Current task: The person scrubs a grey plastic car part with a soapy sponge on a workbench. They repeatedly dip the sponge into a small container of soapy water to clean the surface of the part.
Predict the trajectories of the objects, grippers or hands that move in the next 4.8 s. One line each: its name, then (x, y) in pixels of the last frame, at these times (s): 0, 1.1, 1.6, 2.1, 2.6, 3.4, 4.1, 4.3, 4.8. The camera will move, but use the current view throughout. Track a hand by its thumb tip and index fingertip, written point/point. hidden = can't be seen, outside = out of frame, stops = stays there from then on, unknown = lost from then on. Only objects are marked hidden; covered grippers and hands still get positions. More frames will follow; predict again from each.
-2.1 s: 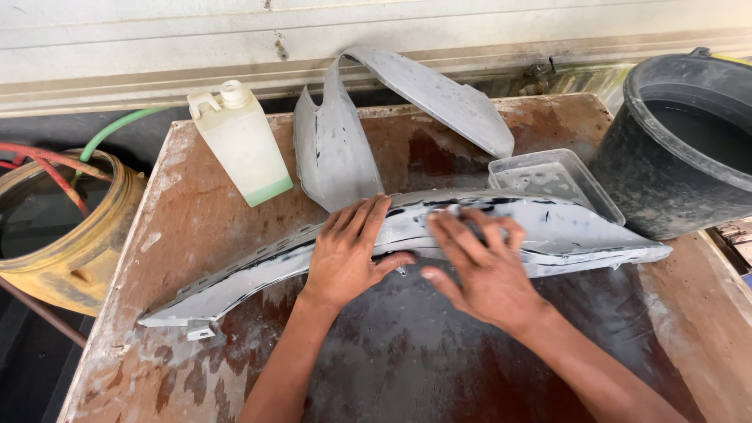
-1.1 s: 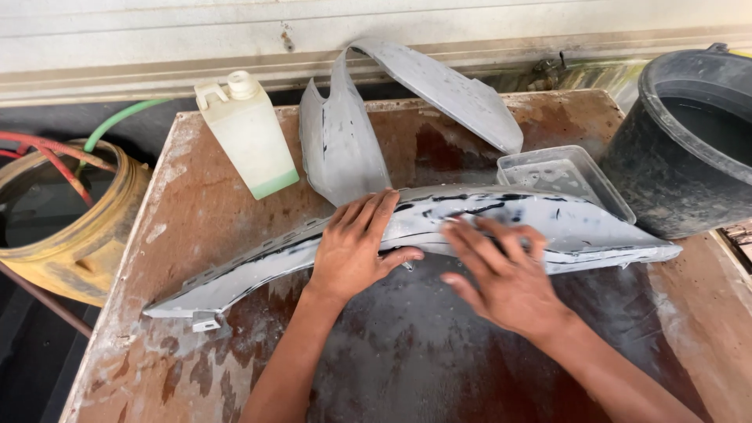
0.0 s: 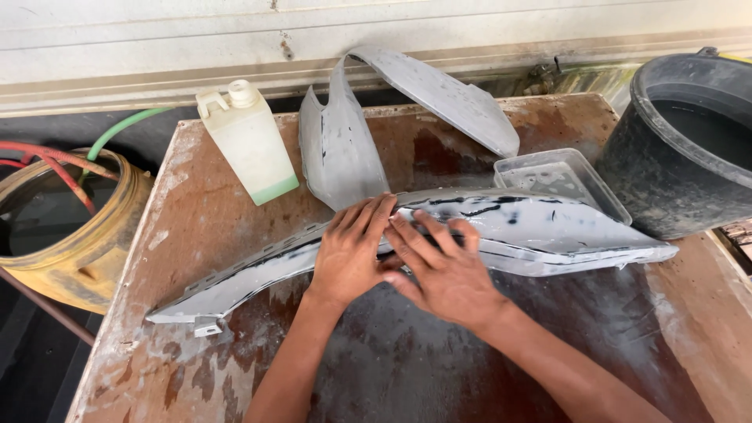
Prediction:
small grey scrubbing pad: (401, 216) (421, 204) (447, 208) (460, 206) (471, 209) (431, 205) (407, 213) (467, 205) (429, 220)
left hand: (404, 247)/(394, 195) (416, 252)/(397, 194) (416, 254)/(396, 196) (419, 251)/(396, 194) (421, 250)/(397, 195) (420, 250)/(396, 196) (407, 249)/(396, 196) (418, 250)/(397, 194) (417, 249)/(398, 196)
right hand: (384, 273)/(384, 226) (391, 260)/(398, 211) (412, 259)/(423, 210) (432, 253)/(448, 207) (453, 251)/(465, 207) (401, 263)/(411, 213) (389, 273)/(393, 224) (443, 255)/(449, 210) (416, 274)/(415, 233)

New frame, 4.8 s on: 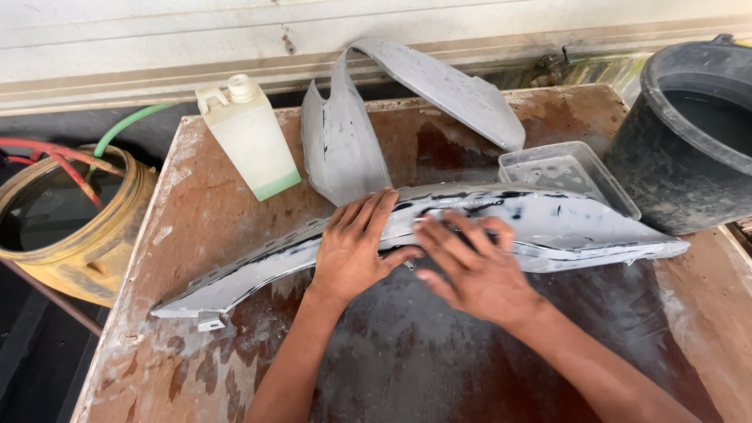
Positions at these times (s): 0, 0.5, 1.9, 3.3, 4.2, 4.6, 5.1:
small grey scrubbing pad: (429, 216) (411, 215) (462, 210) (446, 212) (454, 214) (404, 207) (418, 211)
right hand: (417, 270)/(414, 230) (399, 267)/(398, 225) (446, 261)/(444, 216) (427, 265)/(434, 218) (445, 263)/(447, 219) (395, 254)/(396, 214) (404, 261)/(408, 219)

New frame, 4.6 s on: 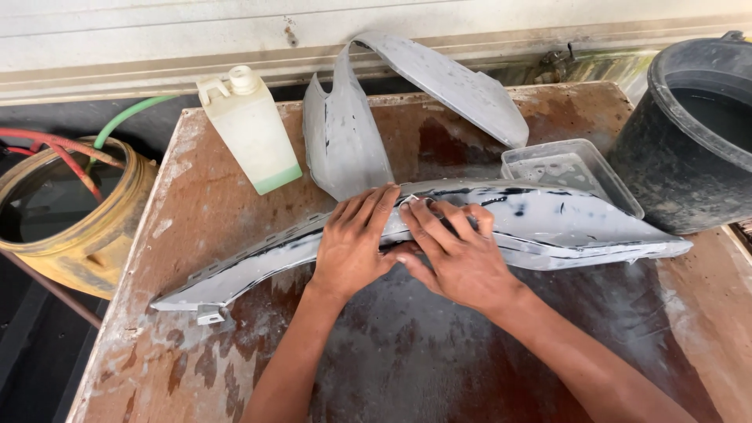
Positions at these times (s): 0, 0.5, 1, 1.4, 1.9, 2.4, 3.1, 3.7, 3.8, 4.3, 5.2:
long curved grey plastic panel with black streaks: (438, 215) (436, 213) (434, 215) (436, 214) (435, 215) (437, 212) (438, 214) (437, 216) (441, 215) (410, 223) (407, 228)
small grey scrubbing pad: (409, 202) (423, 206) (459, 212) (473, 215) (438, 208) (412, 211) (454, 240) (488, 254) (472, 260) (479, 266) (480, 243)
left hand: (416, 249)/(397, 187) (422, 243)/(399, 186) (423, 243)/(400, 188) (422, 245)/(400, 186) (420, 246)/(401, 187) (413, 246)/(399, 187) (419, 241)/(400, 185) (435, 249)/(429, 171) (436, 249)/(443, 168) (382, 253)/(388, 180) (417, 269)/(411, 183)
right hand: (399, 249)/(402, 208) (408, 256)/(413, 214) (441, 258)/(448, 220) (458, 266)/(466, 220) (428, 256)/(427, 214) (416, 246)/(404, 215) (464, 263)/(445, 242) (498, 271)/(488, 258) (476, 274)/(472, 263) (493, 284)/(479, 278) (478, 280)/(472, 251)

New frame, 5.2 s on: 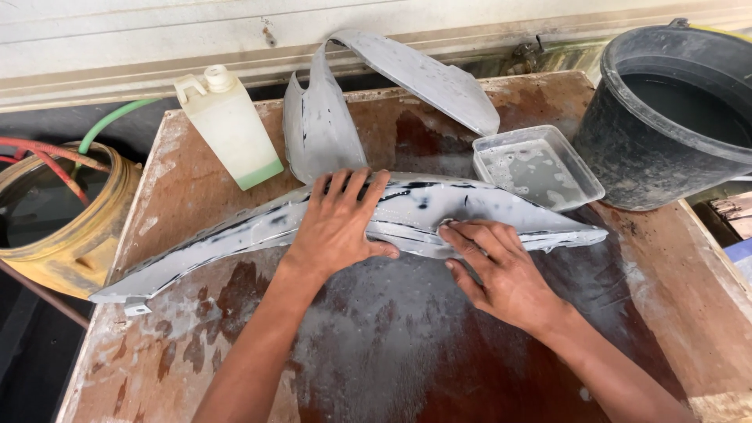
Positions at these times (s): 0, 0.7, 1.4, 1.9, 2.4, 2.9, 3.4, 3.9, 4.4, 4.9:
long curved grey plastic panel with black streaks: (383, 215) (364, 215) (315, 191) (382, 83) (459, 82) (446, 174) (442, 194) (432, 186) (422, 177) (421, 178)
small grey scrubbing pad: (449, 224) (465, 227) (491, 207) (504, 191) (513, 179) (520, 170) (519, 182) (466, 198) (387, 222) (400, 180)
left hand: (395, 254)/(385, 172) (347, 250)/(358, 177) (321, 203)/(338, 168) (339, 153)/(285, 96) (408, 188)/(366, 141) (358, 235)/(345, 194) (350, 234)/(346, 207) (368, 279)/(351, 195) (375, 254)/(358, 184) (375, 250)/(341, 182)
right hand: (449, 260)/(441, 232) (457, 254)/(459, 227) (485, 221)/(495, 222) (526, 164)/(520, 172) (480, 171)/(467, 172) (513, 176)/(514, 169) (520, 192)/(516, 184) (431, 233)/(408, 223) (391, 273)/(378, 234) (397, 228)/(390, 188)

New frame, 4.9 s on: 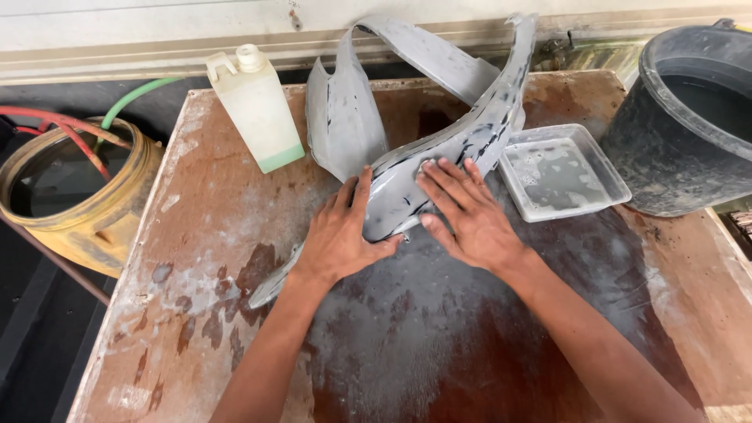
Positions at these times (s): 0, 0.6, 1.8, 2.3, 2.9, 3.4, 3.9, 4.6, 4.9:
long curved grey plastic panel with black streaks: (447, 168) (449, 181) (454, 182) (453, 181) (453, 181) (450, 179) stops
small grey scrubbing pad: (427, 168) (449, 176) (445, 201) (423, 224) (427, 209) (420, 202) (439, 181) (444, 186) (451, 181)
left hand: (395, 239)/(365, 168) (424, 258)/(401, 194) (418, 268)/(406, 214) (415, 266)/(406, 214) (417, 267)/(388, 210) (413, 257)/(374, 206) (418, 261)/(373, 205) (422, 268)/(376, 214) (426, 271)/(378, 213)
right hand: (420, 217)/(416, 176) (451, 232)/(441, 182) (439, 271)/(430, 215) (423, 285)/(410, 239) (414, 277)/(410, 221) (424, 262)/(409, 209) (427, 250)/(424, 190) (440, 250)/(435, 198) (453, 240)/(444, 193)

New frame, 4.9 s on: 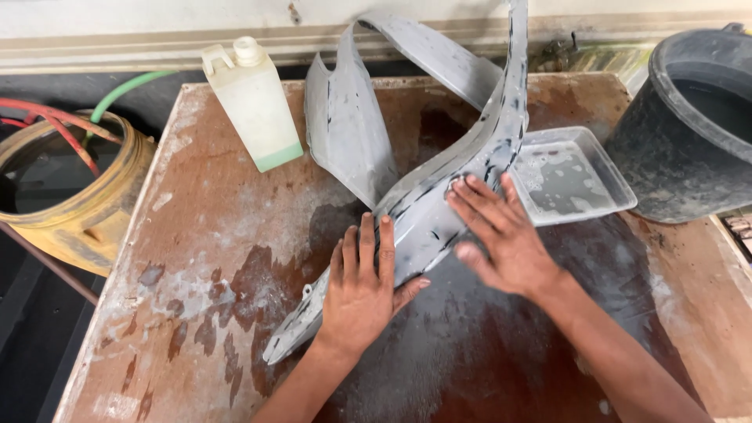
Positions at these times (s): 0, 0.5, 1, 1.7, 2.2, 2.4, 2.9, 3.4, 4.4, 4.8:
small grey scrubbing pad: (457, 184) (425, 228) (458, 186) (445, 194) (440, 196) (450, 182) (425, 214) (445, 183) (434, 206) (442, 190)
left hand: (430, 277)/(381, 217) (426, 276)/(378, 216) (426, 276)/(374, 217) (423, 274)/(370, 219) (424, 268)/(368, 215) (421, 265)/(372, 210) (419, 264)/(381, 208) (415, 267)/(398, 217) stops
right hand: (459, 245)/(450, 197) (435, 302)/(420, 244) (462, 243)/(451, 197) (450, 253)/(437, 205) (444, 264)/(433, 208) (453, 241)/(444, 189) (432, 289)/(418, 224) (452, 243)/(436, 191) (445, 266)/(425, 218) (448, 244)/(435, 200)

